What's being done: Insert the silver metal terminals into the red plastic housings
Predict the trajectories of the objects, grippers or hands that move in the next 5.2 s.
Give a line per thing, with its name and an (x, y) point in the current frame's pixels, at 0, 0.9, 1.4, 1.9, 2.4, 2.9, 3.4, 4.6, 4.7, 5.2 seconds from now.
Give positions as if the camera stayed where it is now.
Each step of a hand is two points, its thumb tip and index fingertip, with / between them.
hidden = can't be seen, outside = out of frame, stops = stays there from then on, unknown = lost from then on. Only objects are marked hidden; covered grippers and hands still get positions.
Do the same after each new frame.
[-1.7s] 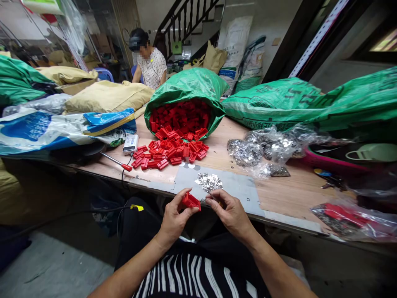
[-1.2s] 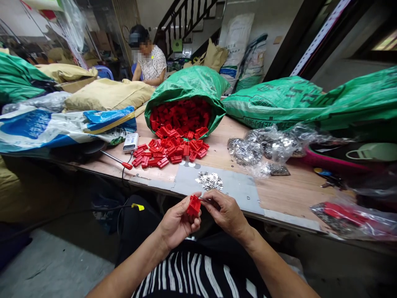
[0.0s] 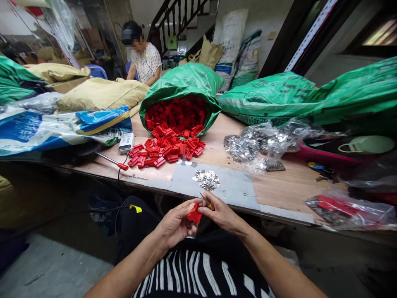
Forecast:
red plastic housing: (194, 214) (197, 211) (193, 205) (194, 208) (194, 198) (192, 196) (189, 194) (189, 191) (189, 191) (186, 193)
small yellow-handled screwdriver: (207, 203) (211, 205) (224, 185) (218, 188) (212, 192) (207, 200) (204, 192) (198, 197) (198, 198) (204, 193)
left hand: (194, 203)/(201, 200) (198, 218)/(197, 205) (190, 203)/(192, 193) (190, 202)/(192, 193) (193, 195)/(193, 185) (192, 193)/(193, 183) (196, 199)/(191, 186) (196, 198)/(195, 186) (196, 198)/(195, 187) (195, 198)/(189, 188)
right hand: (199, 206)/(206, 206) (203, 210)/(205, 206) (221, 186)/(219, 185) (219, 184)/(218, 185) (210, 191)/(209, 192) (201, 203)/(200, 204) (206, 195)/(200, 191) (202, 197)/(197, 198) (201, 197)/(197, 198) (206, 196)/(200, 193)

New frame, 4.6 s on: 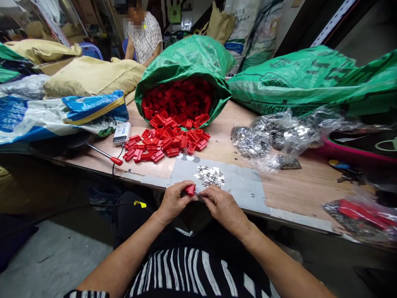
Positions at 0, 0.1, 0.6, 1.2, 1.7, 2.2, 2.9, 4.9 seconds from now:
red plastic housing: (190, 190) (190, 191) (186, 194) (185, 204) (186, 210) hidden hidden hidden
small yellow-handled screwdriver: (200, 197) (200, 198) (207, 193) (202, 196) (198, 199) (211, 189) hidden (180, 216)
left hand: (197, 199)/(197, 185) (197, 199)/(197, 186) (196, 200)/(190, 188) (182, 192)/(189, 196) (182, 200)/(185, 203) (179, 208)/(181, 202) (196, 235)/(199, 231) (186, 220)/(190, 221)
right hand: (204, 197)/(198, 198) (203, 197)/(198, 198) (209, 197)/(202, 194) (197, 209)/(189, 197) (200, 202)/(192, 197) (211, 191)/(205, 186) (183, 229)/(178, 228) (235, 152)/(234, 140)

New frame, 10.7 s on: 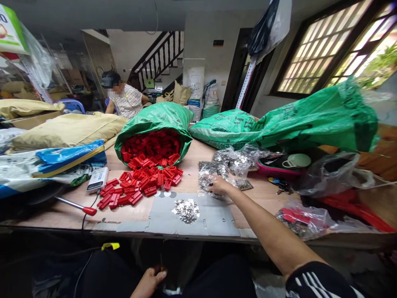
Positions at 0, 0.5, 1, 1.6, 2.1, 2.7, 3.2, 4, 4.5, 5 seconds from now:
right hand: (209, 191)/(204, 178) (218, 175)/(210, 172) (212, 184)/(208, 178) (209, 187)/(206, 180) (214, 189)/(210, 180) (216, 176)/(211, 172) (213, 178)/(208, 176) (217, 174)/(211, 173) (216, 176)/(211, 174) (212, 194)/(209, 176)

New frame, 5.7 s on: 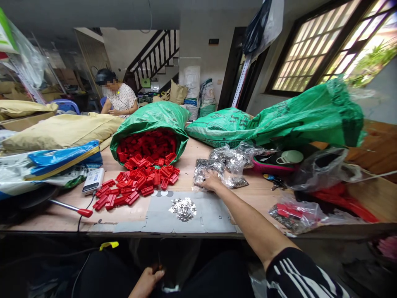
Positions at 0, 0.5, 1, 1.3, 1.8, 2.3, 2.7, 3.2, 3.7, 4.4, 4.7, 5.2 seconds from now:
handful of silver metal terminals: hidden hidden hidden hidden hidden hidden hidden (214, 174) (218, 183) (202, 201) (201, 204) (208, 207)
right hand: (197, 182)/(202, 170) (204, 179)/(203, 171) (201, 179)/(201, 172) (207, 175)/(203, 167) (198, 182)/(199, 173) (203, 174)/(203, 169) (205, 168)/(205, 166) (209, 166)/(210, 164) (213, 174)/(215, 170) (201, 201)/(197, 194) (198, 202)/(196, 196) (206, 191)/(201, 190)

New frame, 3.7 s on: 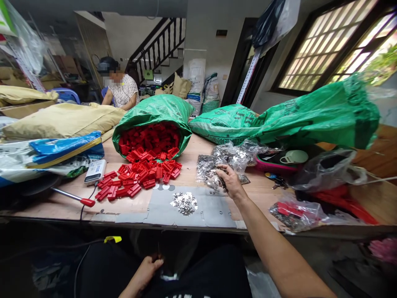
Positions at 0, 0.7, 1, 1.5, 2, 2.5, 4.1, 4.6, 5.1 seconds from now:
handful of silver metal terminals: (220, 179) (204, 196) (202, 199) (209, 202) (209, 202) (209, 202) (209, 202) (205, 202) (204, 200)
right hand: (216, 170)/(218, 166) (202, 196)/(198, 189) (199, 197)/(197, 191) (208, 187)/(203, 185) (213, 185)/(207, 185) (218, 187)/(216, 186) unknown

